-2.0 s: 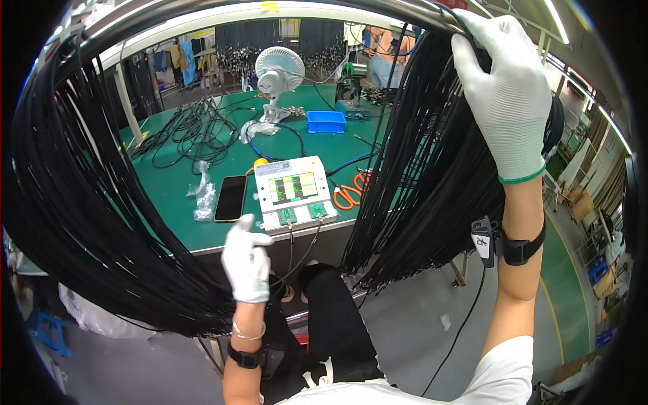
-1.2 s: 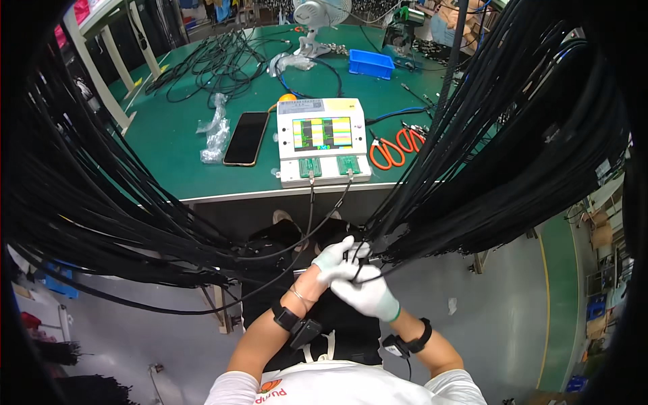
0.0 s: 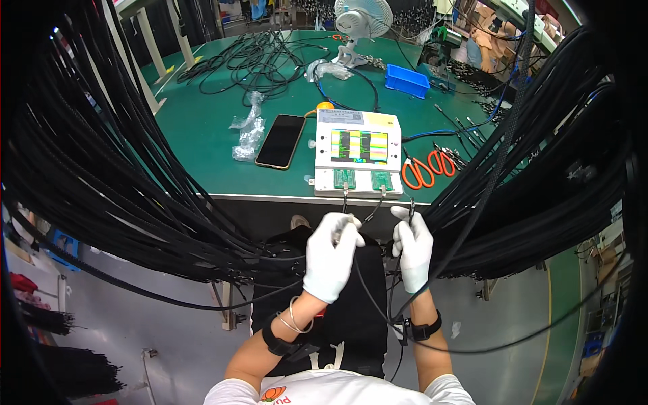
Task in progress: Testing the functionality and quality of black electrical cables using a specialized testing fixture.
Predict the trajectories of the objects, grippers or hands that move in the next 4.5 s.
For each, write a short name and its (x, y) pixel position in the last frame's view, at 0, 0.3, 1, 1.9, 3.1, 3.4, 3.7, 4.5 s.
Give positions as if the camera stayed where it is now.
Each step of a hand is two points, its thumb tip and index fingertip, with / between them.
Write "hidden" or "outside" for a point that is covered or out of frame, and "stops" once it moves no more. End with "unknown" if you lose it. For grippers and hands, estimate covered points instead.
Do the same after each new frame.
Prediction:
black braided cable: (476, 350) (475, 322) (476, 320) (474, 317) (478, 335) (479, 355) (481, 371) (477, 351)
left hand: (351, 224)/(357, 221) (326, 202)/(335, 207) (339, 193)/(345, 201) (337, 195)/(343, 202) (344, 197)/(357, 208) (345, 195)/(359, 208) (343, 193)/(360, 207) (337, 219)/(349, 230)
right hand: (406, 218)/(394, 214) (400, 203)/(394, 212) (389, 199)/(381, 203) (385, 196)/(376, 201) (395, 213)/(392, 208) (390, 208)/(380, 209) (397, 207)/(380, 212) (392, 201)/(377, 206)

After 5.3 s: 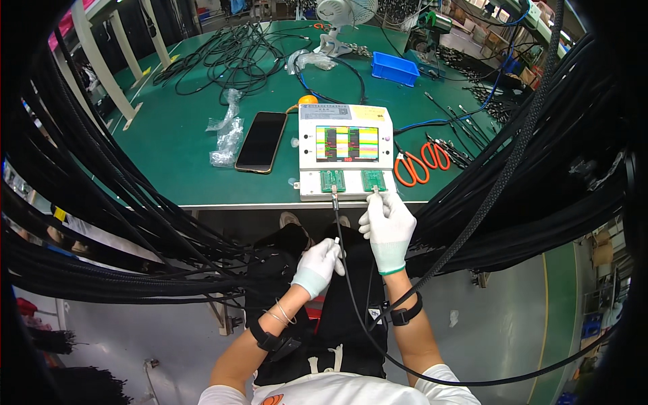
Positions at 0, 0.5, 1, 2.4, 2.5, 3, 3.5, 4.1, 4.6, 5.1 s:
black braided cable: (481, 384) (109, 92) (109, 92) (109, 92) (109, 92) (166, 133) (197, 107) stops
black braided cable: hidden hidden hidden hidden (528, 123) (501, 149) (477, 239) (474, 352) (474, 331) (472, 319)
left hand: (340, 250)/(341, 256) (351, 277)/(358, 260) (349, 218)/(362, 210) (388, 189)/(398, 189) (386, 201)/(393, 199) (334, 194)/(342, 201) (355, 259)/(363, 265) (358, 264)/(366, 268) (335, 211)/(347, 211) (333, 200)/(349, 204)
right hand: (375, 197)/(368, 200) (449, 203)/(451, 192) unknown

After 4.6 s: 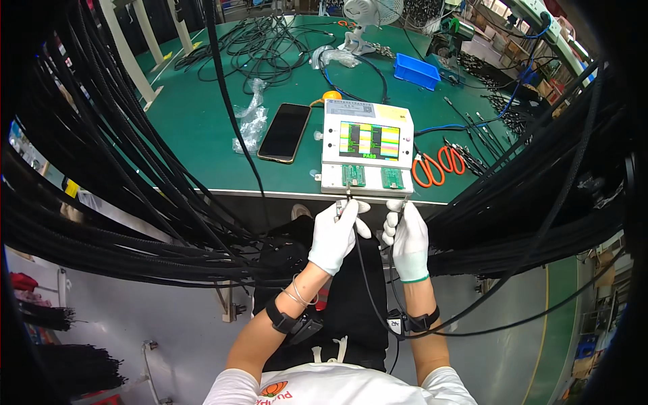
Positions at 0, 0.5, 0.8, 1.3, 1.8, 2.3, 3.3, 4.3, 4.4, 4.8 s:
black braided cable: (476, 332) (475, 321) (475, 339) (475, 339) (476, 340) (469, 338) (345, 306) hidden hidden hidden
few looped black cables: hidden hidden hidden hidden hidden hidden hidden hidden (72, 272) (159, 219)
left hand: (353, 205)/(364, 207) (352, 194)/(366, 200) (352, 197)/(366, 203) (349, 195)/(366, 207) (350, 187)/(368, 197) (347, 236)/(358, 250) (283, 323)/(289, 327) (287, 320)/(294, 322) stops
right hand: (409, 205)/(394, 206) (400, 207)/(382, 211) (397, 207)/(380, 211) (395, 209)/(379, 211) (390, 204)/(385, 208) (393, 195)/(395, 198) (197, 223)/(189, 169) unknown

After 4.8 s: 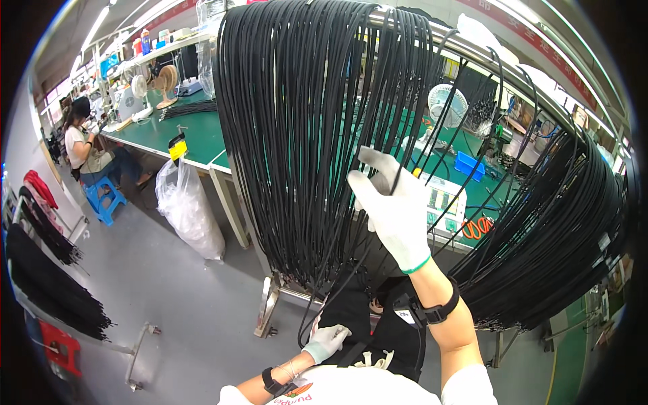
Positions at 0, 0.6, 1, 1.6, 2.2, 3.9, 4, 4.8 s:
few looped black cables: (400, 172) (508, 33) (553, 57) (577, 76) hidden hidden hidden hidden
left hand: (345, 331)/(348, 334) (365, 327)/(363, 323) (385, 349)/(397, 336) (570, 132)/(576, 108) (499, 76)/(510, 59) (431, 237)/(427, 243) (433, 243)/(425, 247) (334, 157)/(348, 118)
right hand: (363, 175)/(361, 165) outside (538, 29)/(523, 31) (577, 77)/(561, 80) unknown

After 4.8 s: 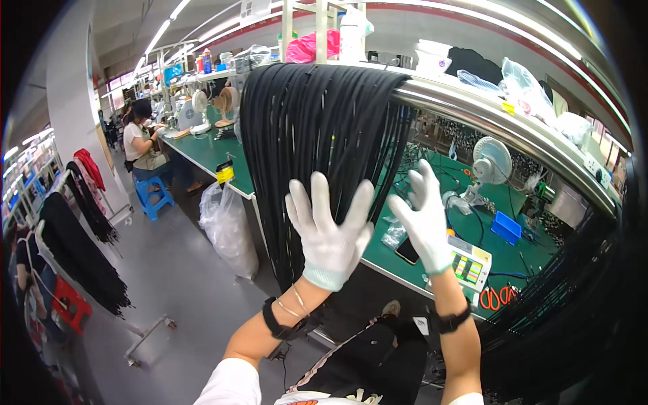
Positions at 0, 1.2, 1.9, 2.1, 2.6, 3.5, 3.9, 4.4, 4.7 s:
bundle of black cables: (562, 278) (557, 291) (531, 297) (507, 285) (493, 248) (489, 233) (482, 236) (480, 235) (476, 236)
left hand: (350, 219)/(362, 186) (392, 294)/(411, 263) (491, 358)/(496, 344) (494, 352)/(498, 351) (485, 351)/(486, 355) (478, 356)/(486, 354) (474, 357)/(481, 354) stops

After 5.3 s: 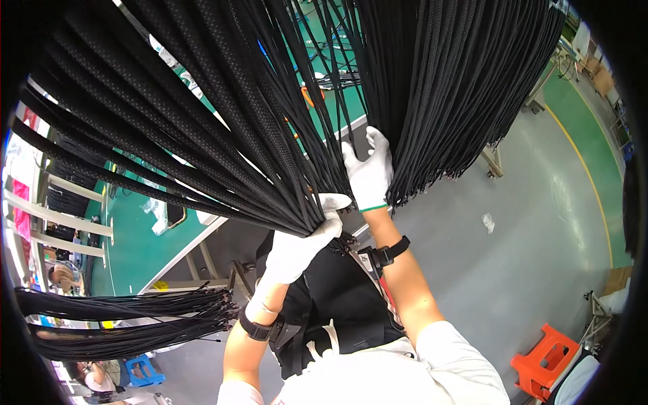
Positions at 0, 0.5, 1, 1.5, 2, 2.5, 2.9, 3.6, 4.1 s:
bundle of black cables: (202, 122) (212, 126) (212, 122) (214, 122) (217, 117) (214, 105) (197, 87) (204, 88) (202, 98)
left hand: (334, 221)/(340, 203) (337, 217)/(341, 201) (338, 209)/(345, 197) (338, 212)/(344, 197) (343, 206)/(345, 191) (343, 207)/(349, 194) (342, 204)/(347, 191) (343, 202)/(349, 189) (339, 205)/(345, 193)
right hand: (349, 143)/(369, 131) (352, 161)/(356, 157) (375, 161)/(376, 147) (372, 131)/(378, 126) (373, 187)/(377, 186) (385, 228)/(391, 220) (415, 188)/(419, 178) (384, 212)/(387, 211) (366, 177)/(363, 167)

